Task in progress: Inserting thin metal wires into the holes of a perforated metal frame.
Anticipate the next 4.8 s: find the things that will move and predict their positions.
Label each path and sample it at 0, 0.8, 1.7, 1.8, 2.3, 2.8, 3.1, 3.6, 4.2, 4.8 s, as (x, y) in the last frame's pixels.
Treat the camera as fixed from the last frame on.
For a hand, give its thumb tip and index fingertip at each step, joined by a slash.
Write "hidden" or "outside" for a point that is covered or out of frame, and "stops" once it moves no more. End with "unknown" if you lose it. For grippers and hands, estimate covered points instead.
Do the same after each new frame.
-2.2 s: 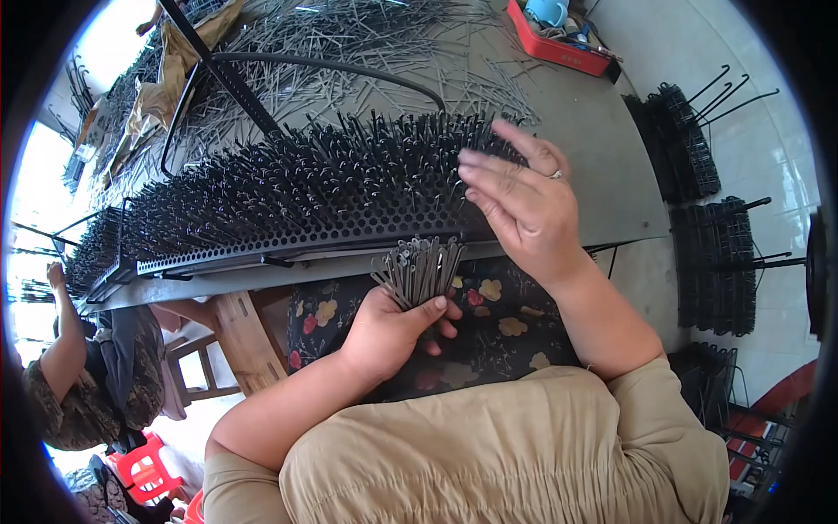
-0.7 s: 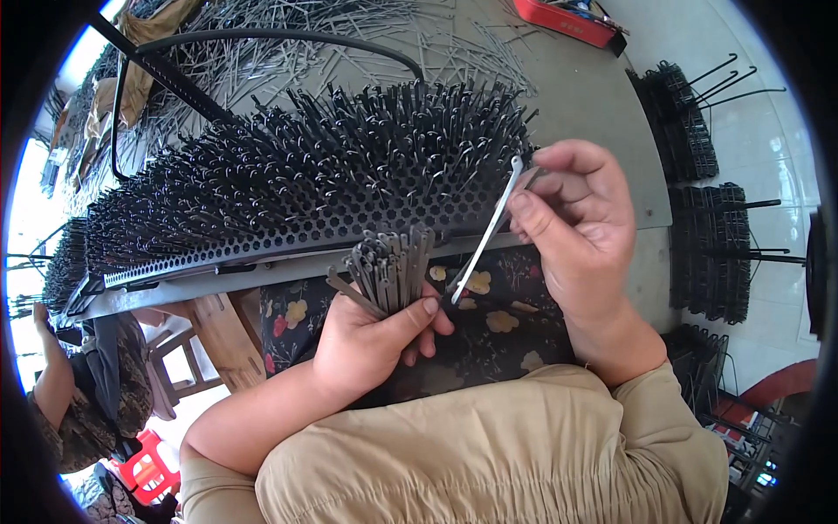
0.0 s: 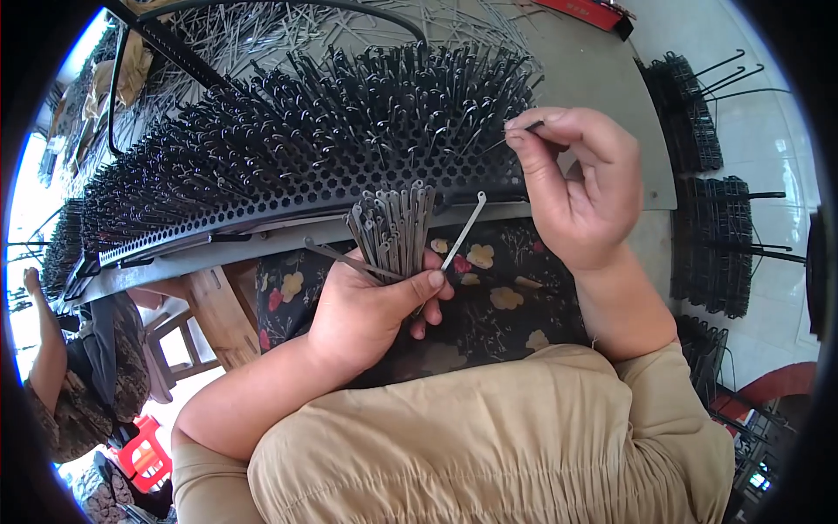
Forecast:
bundle of thin metal wires: (394, 238) (391, 242) (446, 258) (445, 266) (449, 257) (448, 256) (450, 255) (449, 254) (411, 246) (412, 246)
thin metal wire: hidden hidden hidden hidden (578, 142) (523, 141) hidden hidden hidden hidden
thin metal wire: hidden hidden hidden hidden hidden hidden hidden hidden (454, 237) (564, 139)
left hand: (437, 275)/(434, 260) (441, 277)/(438, 266) (469, 303)/(468, 290) (465, 313)/(463, 297) (464, 304)/(463, 293) (465, 299)/(468, 287) (468, 299)/(469, 285) (468, 295)/(470, 284) (449, 280)/(458, 267) (450, 282)/(448, 277)
right hand: (529, 137)/(559, 120) (494, 208)/(504, 180) (493, 183)/(496, 164) (448, 243)/(445, 208) (616, 131)/(635, 102) (524, 145)/(516, 119) (538, 145)/(522, 117) (539, 146)/(519, 117) (490, 226)/(483, 194) (574, 138)/(614, 109)

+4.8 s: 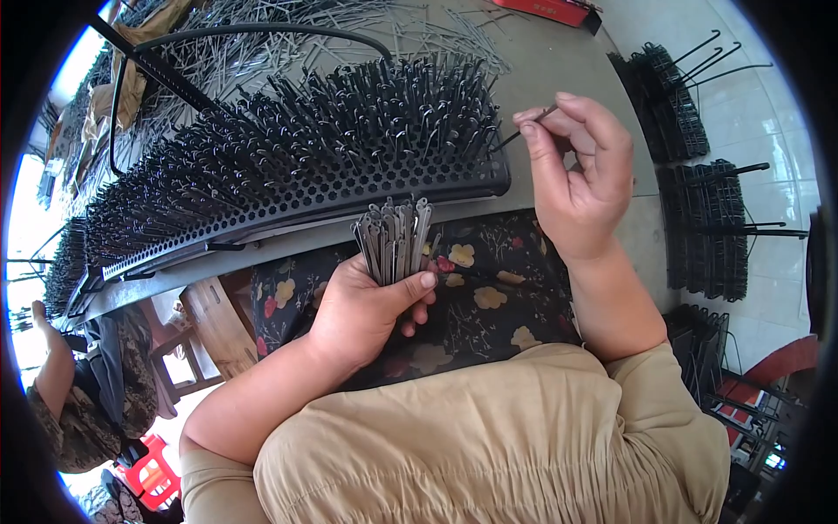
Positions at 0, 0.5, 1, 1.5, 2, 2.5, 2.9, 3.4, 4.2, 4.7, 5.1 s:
bundle of thin metal wires: (393, 245) (395, 243) (325, 267) (287, 294) (288, 268) (275, 277) (284, 263) (286, 258) stops
thin metal wire: hidden hidden hidden (256, 156) (262, 194) hidden hidden hidden hidden hidden hidden
thin metal wire: hidden hidden hidden hidden hidden (303, 277) (284, 179) (278, 191) hidden hidden hidden
left hand: (430, 276)/(429, 272) (432, 273)/(431, 272) (367, 289)/(377, 280) (321, 318)/(326, 295) (315, 289)/(323, 263) (307, 292)/(313, 282) (312, 283)/(319, 279) (317, 282)/(320, 273) unknown
right hand: (533, 129)/(564, 95) (519, 134)/(516, 127) (373, 264)/(371, 262) (266, 159)/(255, 134) (278, 170)/(265, 152) (307, 248)/(297, 232) (320, 158)/(318, 142) (302, 176)/(302, 171) (296, 185)/(284, 170) (325, 183)/(298, 172) (302, 175)/(289, 164)

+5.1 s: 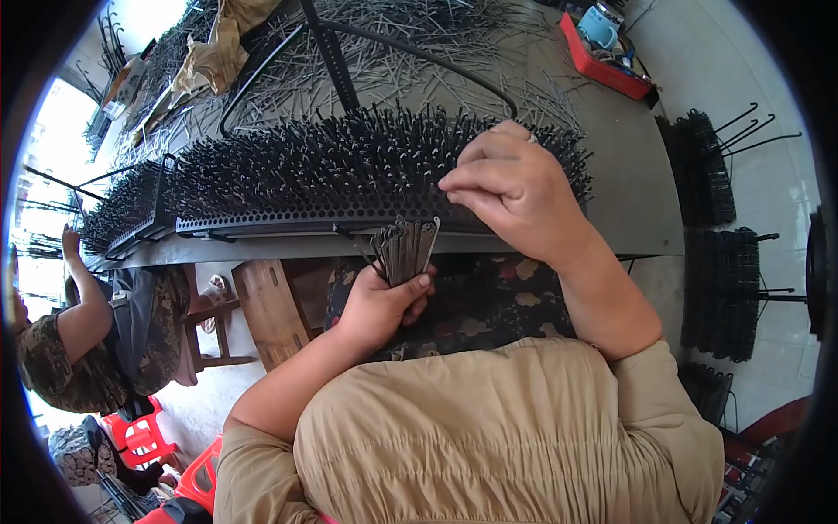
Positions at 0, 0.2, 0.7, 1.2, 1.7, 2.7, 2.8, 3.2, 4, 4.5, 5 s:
thin metal wire: hidden hidden hidden hidden hidden hidden hidden hidden hidden (449, 241) (479, 198)
left hand: (426, 277)/(430, 271) (426, 277)/(429, 272) (425, 279)/(431, 276) (431, 272)/(440, 270) (428, 276)/(435, 276) (438, 269)/(440, 263) (435, 268)/(438, 264) (435, 266)/(439, 266) (439, 272)/(444, 275) (433, 271)/(440, 272) (446, 270)/(448, 271)
right hand: (460, 193)/(456, 182) (451, 192)/(454, 183) (448, 251)/(443, 237) (481, 187)/(489, 162) (469, 202)/(462, 188) (495, 173)/(505, 160) (494, 175)/(500, 159) (485, 186)/(484, 178) (498, 183)/(518, 154) (478, 240)/(470, 217) (524, 173)/(530, 159)

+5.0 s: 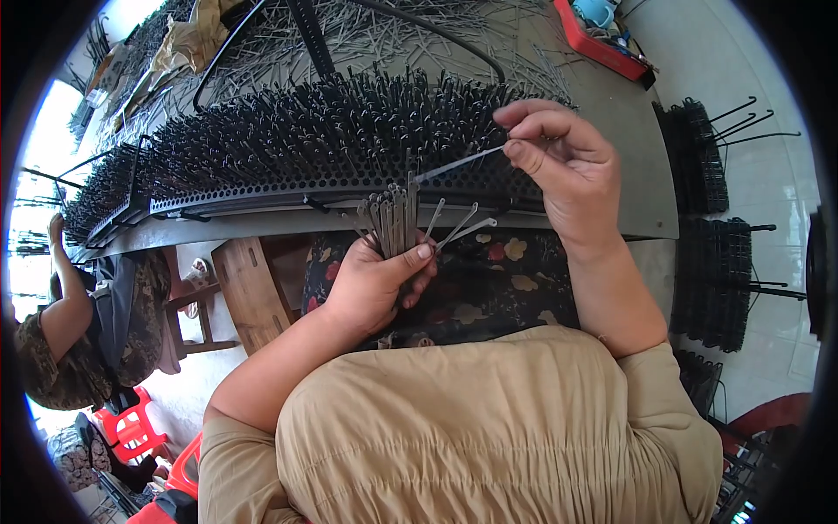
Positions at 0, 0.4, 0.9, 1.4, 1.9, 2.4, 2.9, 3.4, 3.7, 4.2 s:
bundle of thin metal wires: (393, 225) (393, 227) (391, 224) (397, 222) (389, 226) (393, 225) (394, 225) (429, 222) (440, 228) (433, 225)
thin metal wire: (461, 162) (490, 159) hidden hidden hidden hidden hidden hidden hidden hidden
thin metal wire: (463, 232) (466, 234) (461, 227) (457, 227) (506, 161) hidden hidden hidden hidden hidden
thin metal wire: (456, 229) (457, 230) (451, 223) (449, 222) (447, 222) (449, 221) (450, 223) (513, 191) (524, 149) hidden
left hand: (426, 245)/(428, 246) (426, 245)/(428, 248) (426, 242)/(428, 246) (425, 245)/(432, 251) (422, 245)/(427, 246) (424, 244)/(427, 247) (425, 246)/(428, 248) (465, 244)/(471, 241) (467, 251)/(473, 240) (462, 250)/(465, 249)
right hand: (512, 137)/(519, 121) (510, 149)/(520, 142) (489, 160)/(492, 153) (484, 226)/(478, 211) (537, 150)/(545, 146) (491, 168)/(488, 157) (481, 171)/(475, 148) (510, 178)/(515, 146) (515, 152)/(545, 125) (510, 154)/(510, 138)

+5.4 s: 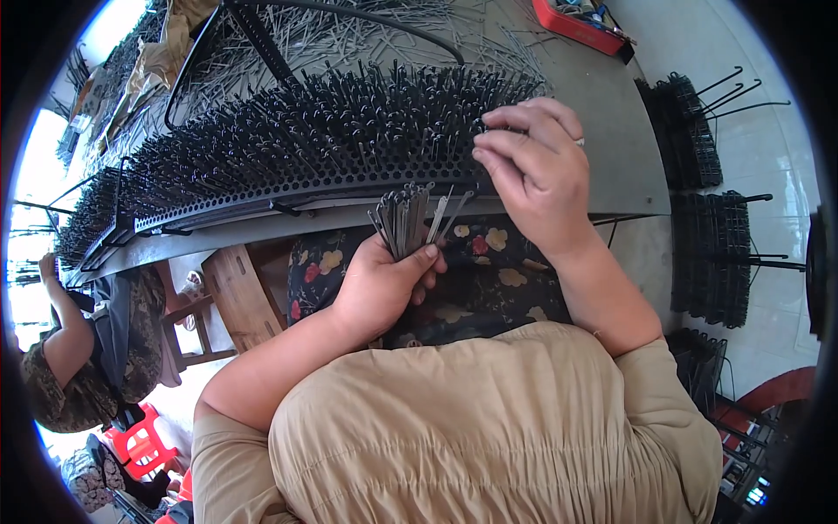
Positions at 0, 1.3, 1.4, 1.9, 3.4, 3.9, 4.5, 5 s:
bundle of thin metal wires: (403, 224) (409, 232) (409, 227) (402, 225) (410, 232) (414, 231) (426, 222) (450, 229)
thin metal wire: hidden (456, 226) (498, 177) hidden hidden hidden hidden hidden
thin metal wire: hidden hidden hidden (450, 220) (515, 135) hidden hidden hidden
thin metal wire: hidden hidden hidden hidden (450, 229) (453, 230) (475, 215) (556, 151)
left hand: (431, 247)/(439, 247) (440, 249)/(447, 246) (439, 250)/(447, 246) (434, 247)/(445, 244) (442, 253)/(447, 256) (445, 255)/(447, 257) (455, 243)/(463, 247) (465, 252)/(477, 255)
right hand: (496, 143)/(500, 136) (482, 203)/(481, 181) (518, 155)/(533, 117) (483, 199)/(489, 181) (520, 143)/(533, 116) (516, 142)/(517, 138) (499, 206)/(497, 182) (563, 152)/(599, 130)

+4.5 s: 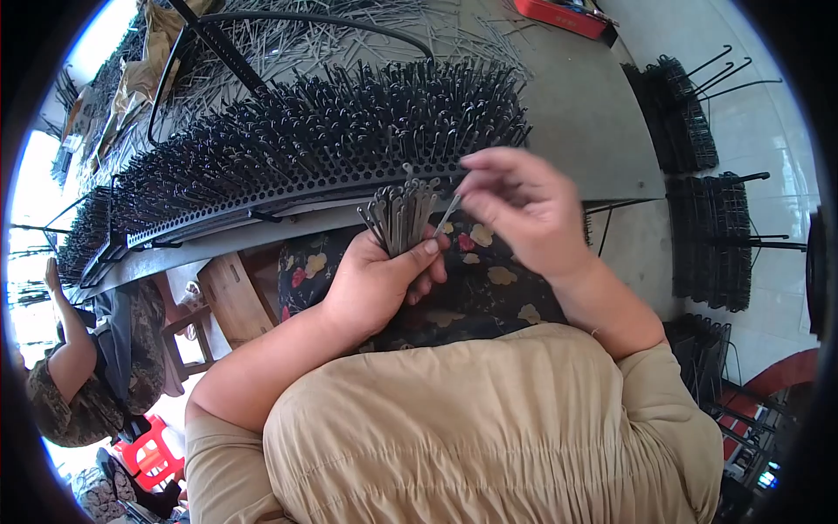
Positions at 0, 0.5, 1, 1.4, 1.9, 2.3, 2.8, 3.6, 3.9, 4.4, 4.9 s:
bundle of thin metal wires: (401, 221) (426, 226) (414, 226) (424, 223) stops
thin metal wire: (449, 211) (527, 137) hidden hidden hidden hidden hidden hidden hidden hidden hidden
thin metal wire: hidden hidden (454, 224) (467, 220) (479, 219) (558, 140) (540, 141) (517, 152) (527, 132) (516, 137) hidden
left hand: (432, 241)/(441, 244) (443, 248)/(457, 251) (438, 251)/(448, 251) (449, 248)/(457, 246) (446, 244)/(451, 237) (445, 245)/(446, 242) (445, 245)/(444, 243) (445, 248)/(446, 242) (445, 248)/(444, 245) (446, 247)/(445, 248) (451, 244)/(453, 242)
right hand: (472, 200)/(468, 175) (535, 137)/(571, 110) (491, 199)/(494, 176) (472, 216)/(468, 206) (494, 193)/(486, 179) (580, 130)/(585, 95) (552, 130)/(559, 99) (538, 138)/(530, 122) (540, 123)/(528, 99) (528, 131)/(517, 105) (480, 212)/(474, 190)

